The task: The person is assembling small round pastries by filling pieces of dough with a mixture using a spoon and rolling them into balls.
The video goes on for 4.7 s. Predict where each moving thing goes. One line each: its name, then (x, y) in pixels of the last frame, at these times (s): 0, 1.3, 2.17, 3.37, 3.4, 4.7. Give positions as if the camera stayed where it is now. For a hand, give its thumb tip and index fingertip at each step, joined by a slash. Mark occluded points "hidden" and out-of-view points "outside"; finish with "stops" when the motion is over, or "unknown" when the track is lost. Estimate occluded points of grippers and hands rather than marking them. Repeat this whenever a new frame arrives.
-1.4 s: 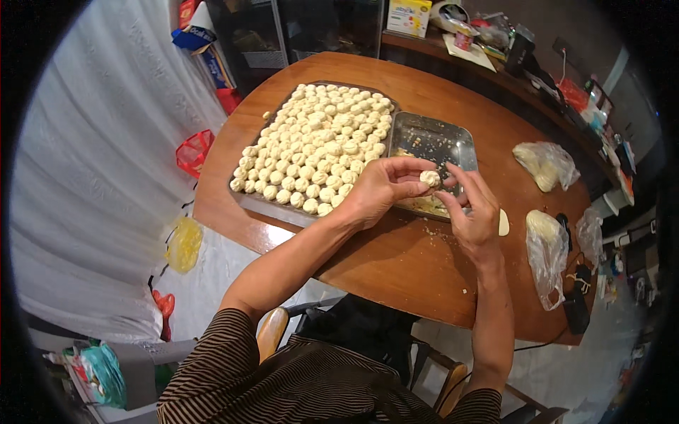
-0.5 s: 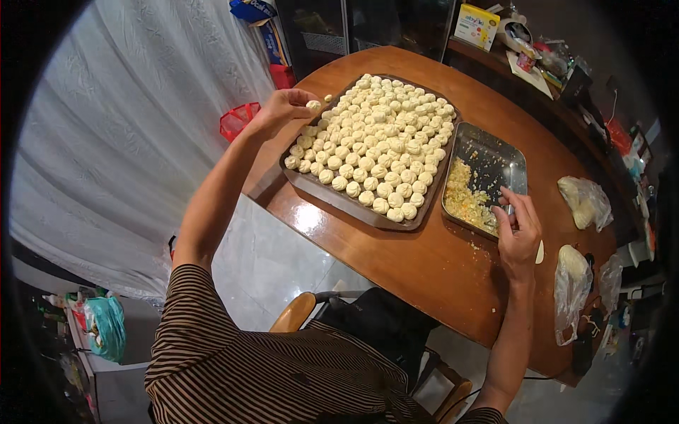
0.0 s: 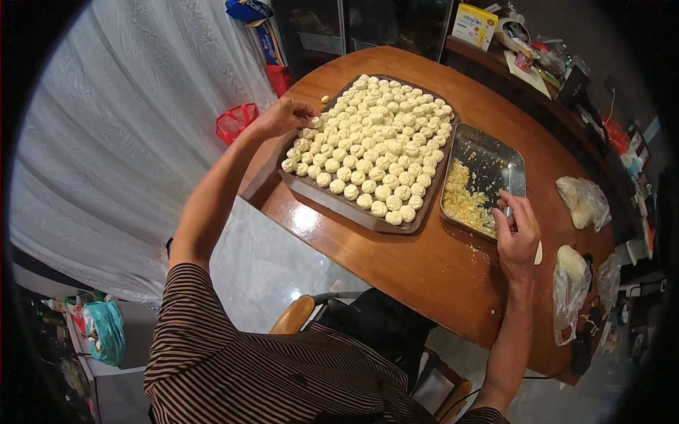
left hand: (312, 124)/(317, 117) (493, 198)/(510, 189) (487, 214)/(507, 202) (485, 210)/(500, 200) (485, 211)/(500, 201) (489, 219)/(502, 206)
right hand: (499, 210)/(503, 193) (526, 211)/(522, 205) (529, 202)/(537, 183) (537, 244)/(543, 240) (536, 245)/(543, 241) (542, 243)/(543, 245)

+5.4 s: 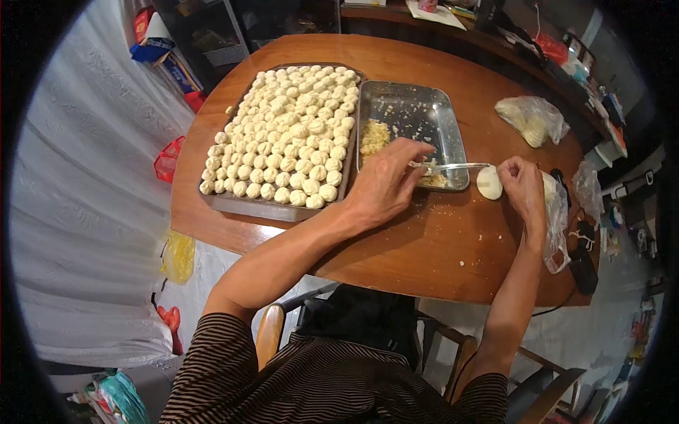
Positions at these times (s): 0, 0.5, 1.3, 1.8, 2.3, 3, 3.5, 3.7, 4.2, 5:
round flat dough wrapper: (489, 182) (499, 156) (423, 163) (420, 164) (418, 161) (401, 144) (389, 129) (381, 123) (389, 136) (386, 138)
metal spoon: (451, 166) (451, 166) hidden hidden hidden (447, 166) (442, 150) (438, 147) (458, 155) (455, 152)
left hand: (419, 168)/(430, 149) (420, 163)/(424, 148) (411, 135)/(425, 145) (414, 151)/(419, 149) (420, 158)/(418, 145) (400, 145)/(404, 132) (387, 127)/(391, 118) (381, 119)/(385, 112) (388, 131)/(392, 126) (384, 129)/(390, 127)
right hand: (501, 166)/(503, 169) (513, 144)/(510, 143) (438, 142)/(437, 135) (432, 149)/(442, 134) (426, 155)/(438, 133) (476, 151)/(485, 156) (448, 138)/(444, 145) (439, 137)/(438, 142) (465, 143)/(459, 145) (469, 137)/(460, 143)

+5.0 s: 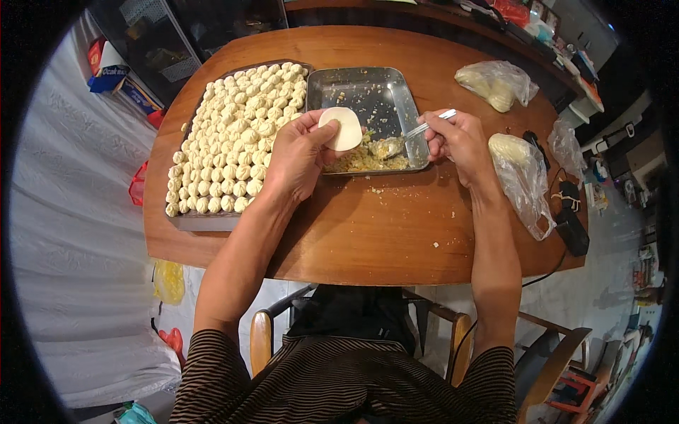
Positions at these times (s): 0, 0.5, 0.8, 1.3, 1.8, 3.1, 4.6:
round flat dough wrapper: (339, 128) (353, 137) (353, 136) (351, 136) (347, 131) (349, 134) (352, 141)
metal spoon: (416, 131) (403, 122) (397, 134) (410, 116) (413, 131) (408, 119) (398, 129)
left hand: (336, 119)/(343, 116) (341, 112)/(359, 121) (357, 130)/(359, 124) (352, 127)/(355, 125) (350, 128)/(352, 120) (342, 118)/(354, 121) (353, 136)/(356, 128)
right hand: (428, 114)/(420, 121) (423, 111)/(412, 112) (400, 134)/(396, 126) (422, 115)/(417, 111) (421, 119)/(418, 123) (430, 107)/(417, 110) (411, 128)/(406, 122)

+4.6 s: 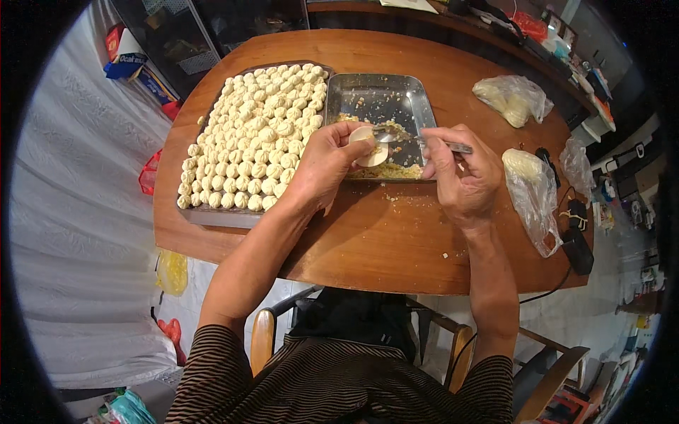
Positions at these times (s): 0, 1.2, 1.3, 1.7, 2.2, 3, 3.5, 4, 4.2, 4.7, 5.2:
metal spoon: (417, 139) (437, 143) (434, 146) (430, 149) (446, 125) (425, 129) (435, 125) (424, 130) (424, 130) (425, 131) (429, 149)
left hand: (371, 142)/(374, 135) (368, 142)/(371, 128) (368, 141)/(371, 127) (368, 145)/(371, 127) (366, 140)/(374, 127) (373, 144)/(379, 130) (362, 134)/(377, 127) (369, 138)/(376, 130) (371, 137)/(377, 130) (375, 144)/(378, 131) (357, 121)/(377, 126)
right hand: (430, 139)/(426, 132) (447, 129)/(441, 136) (441, 131)/(438, 140) (440, 132)/(436, 139) (462, 116)/(452, 119) (447, 122)/(436, 120) (459, 117)/(447, 118) (445, 122)/(435, 122) (444, 120)/(435, 122) (450, 120)/(439, 120) (442, 131)/(438, 137)

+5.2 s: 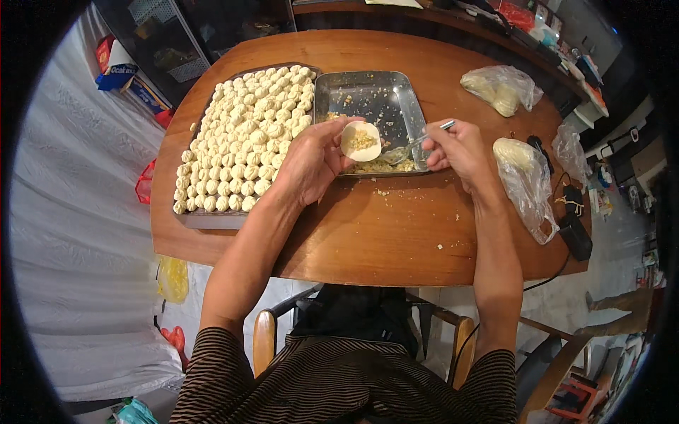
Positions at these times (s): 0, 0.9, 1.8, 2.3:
metal spoon: (418, 142) (451, 137) stops
left hand: (344, 119)/(365, 123) (361, 136)/(365, 122) (366, 140)/(369, 128) (371, 142)/(373, 133)
right hand: (430, 124)/(427, 130) (396, 138)/(396, 145) (385, 142)/(389, 149) (384, 146)/(386, 148)

